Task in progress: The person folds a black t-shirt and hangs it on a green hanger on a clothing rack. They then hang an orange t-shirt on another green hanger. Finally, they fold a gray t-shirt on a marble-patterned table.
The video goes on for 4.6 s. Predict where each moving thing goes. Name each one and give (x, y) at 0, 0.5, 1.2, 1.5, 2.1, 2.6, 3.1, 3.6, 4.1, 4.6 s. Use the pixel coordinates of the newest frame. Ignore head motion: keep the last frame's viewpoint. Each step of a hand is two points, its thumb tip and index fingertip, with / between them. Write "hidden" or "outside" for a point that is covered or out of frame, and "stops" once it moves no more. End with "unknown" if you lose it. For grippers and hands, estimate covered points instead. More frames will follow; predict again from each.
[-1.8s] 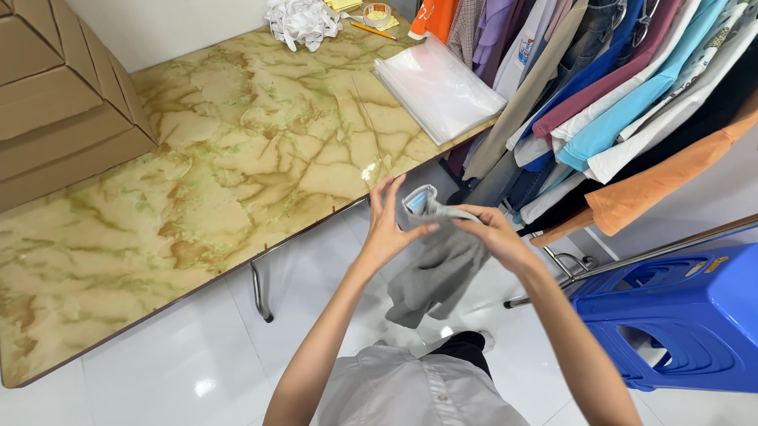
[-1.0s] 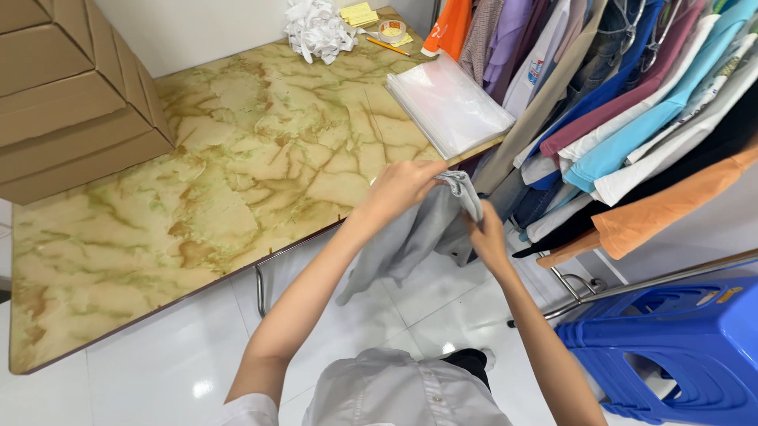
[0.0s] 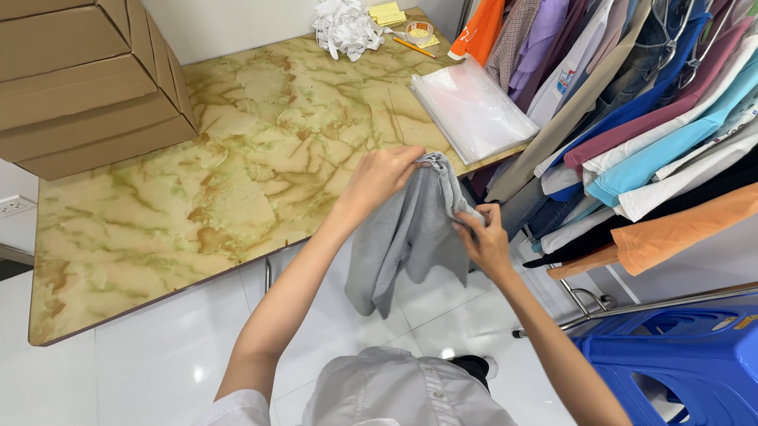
gray t-shirt: (412, 231) (410, 222) (394, 233) (382, 224) (344, 169) (337, 162) (341, 161) (331, 137) (335, 148) (341, 160)
left hand: (419, 162)/(418, 160) (417, 160)/(428, 153) (342, 171)/(348, 172) (312, 172)/(320, 169) (283, 120)/(283, 117) (277, 105)/(276, 105) (283, 105)/(280, 107) (292, 100)/(286, 92) (312, 128)/(305, 120) (324, 129)/(316, 118)
right hand: (457, 222)/(455, 212) (438, 249)/(445, 244) (483, 220)/(482, 218) (469, 189)/(464, 186) (412, 133)/(409, 129) (387, 109)/(386, 106) (381, 109)/(375, 109) (355, 85)/(359, 90) (365, 111)/(365, 100) (397, 127)/(420, 120)

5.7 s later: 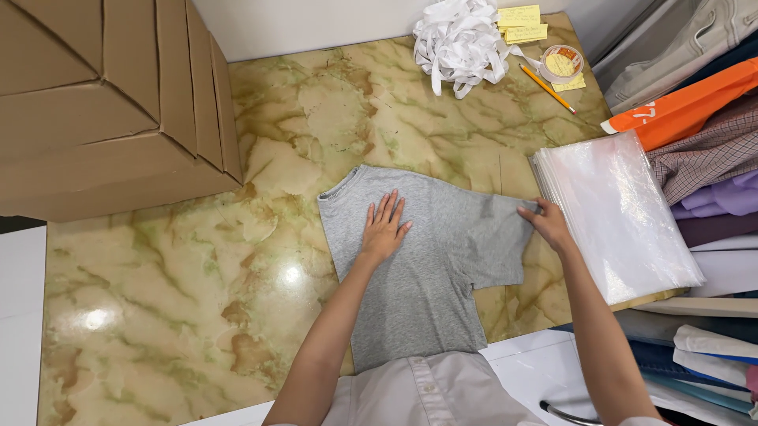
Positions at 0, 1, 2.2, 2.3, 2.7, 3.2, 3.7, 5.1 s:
left hand: (411, 222)/(403, 200) (411, 206)/(405, 194) (380, 166)/(365, 158) (378, 167)/(365, 160) (389, 167)/(380, 148) (383, 204)/(375, 183) (422, 229)/(419, 208) (340, 201)/(338, 196)
right hand: (517, 210)/(523, 206) (522, 237)/(542, 225) (489, 209)/(489, 194) (487, 210)/(492, 190) (490, 197)/(504, 181) (511, 220)/(526, 203) (507, 233)/(526, 230) (445, 191)/(450, 187)

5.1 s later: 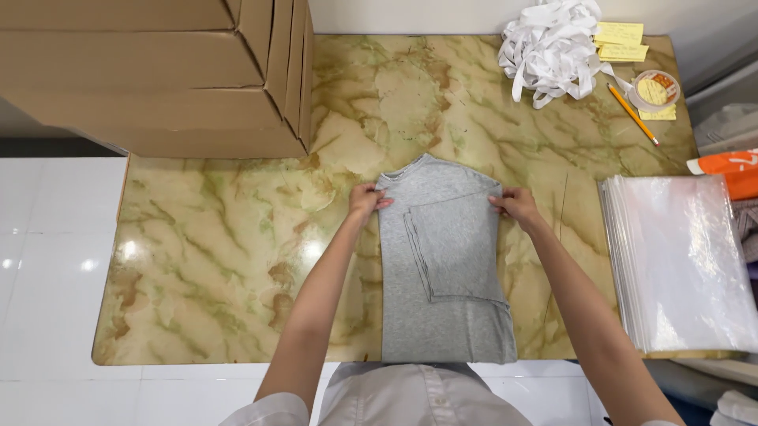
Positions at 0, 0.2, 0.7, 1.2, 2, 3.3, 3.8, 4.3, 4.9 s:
gray t-shirt: (442, 263) (444, 246) (445, 230) (446, 247) (443, 249) (443, 266) (444, 259) (439, 271) (437, 268)
left hand: (383, 192)/(381, 187) (383, 156)/(384, 151) (381, 111)/(392, 132) (402, 164)/(382, 159) (397, 168)/(412, 156) (397, 203)/(409, 185) (400, 200)/(402, 199) (400, 218)/(395, 205) (390, 209)/(402, 192)
right hand: (489, 200)/(494, 197) (500, 167)/(502, 164) (507, 155)/(509, 143) (497, 167)/(515, 168) (484, 183)/(483, 159) (486, 215)/(490, 192) (481, 214)/(488, 202) (483, 235)/(478, 208) (478, 224)/(482, 204)

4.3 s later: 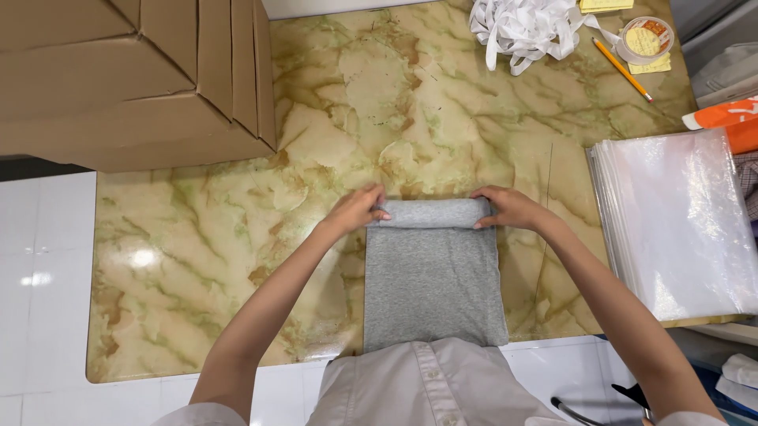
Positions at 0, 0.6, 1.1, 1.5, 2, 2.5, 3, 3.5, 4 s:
left hand: (387, 219)/(380, 205) (379, 206)/(389, 188) (402, 222)/(383, 205) (403, 223)/(410, 194) (418, 237)/(416, 203) (418, 246)/(423, 215) (413, 237)/(422, 208) (410, 239)/(416, 211) (403, 232)/(412, 201)
right hand: (478, 228)/(472, 197) (474, 214)/(476, 193) (468, 223)/(480, 211) (461, 229)/(477, 216) (459, 228)/(457, 211) (456, 242)/(452, 221) (464, 239)/(452, 211) (462, 241)/(454, 211) (470, 234)/(458, 205)

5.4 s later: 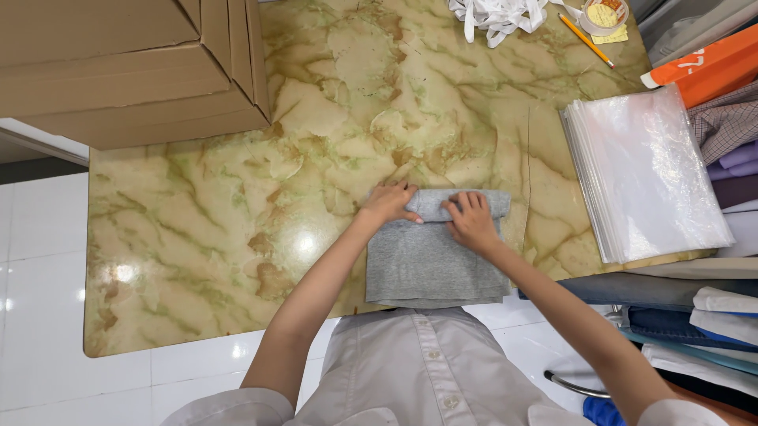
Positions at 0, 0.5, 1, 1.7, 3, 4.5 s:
gray t-shirt: (437, 244) (436, 227) (440, 228) (442, 227) (447, 228) (430, 198)
left hand: (418, 221)/(414, 190) (414, 208)/(399, 173) (401, 215)/(379, 180) (467, 254)/(466, 254) (429, 230)/(435, 188) (417, 227)/(401, 194)
right hand: (446, 218)/(443, 202) (450, 207)/(442, 178) (448, 209)/(446, 185) (447, 203)/(446, 181) (448, 232)/(450, 212) (461, 200)/(455, 162)

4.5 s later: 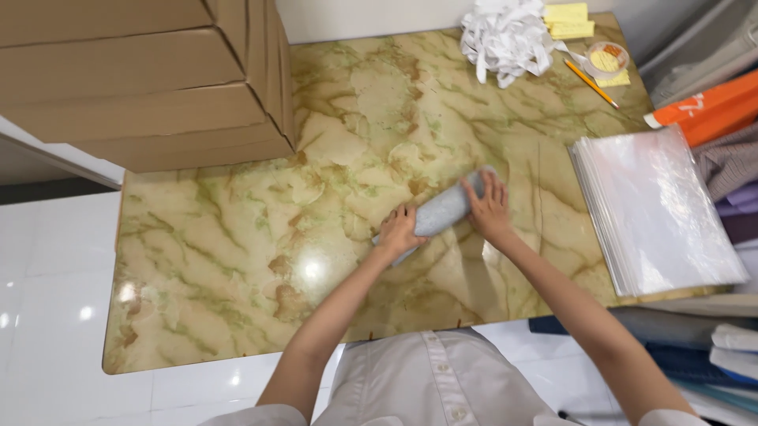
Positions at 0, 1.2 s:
gray t-shirt: (438, 213) (335, 89)
left hand: (426, 240)/(411, 210) (351, 109)/(321, 104)
right hand: (468, 215)/(462, 179) (418, 182)/(429, 147)

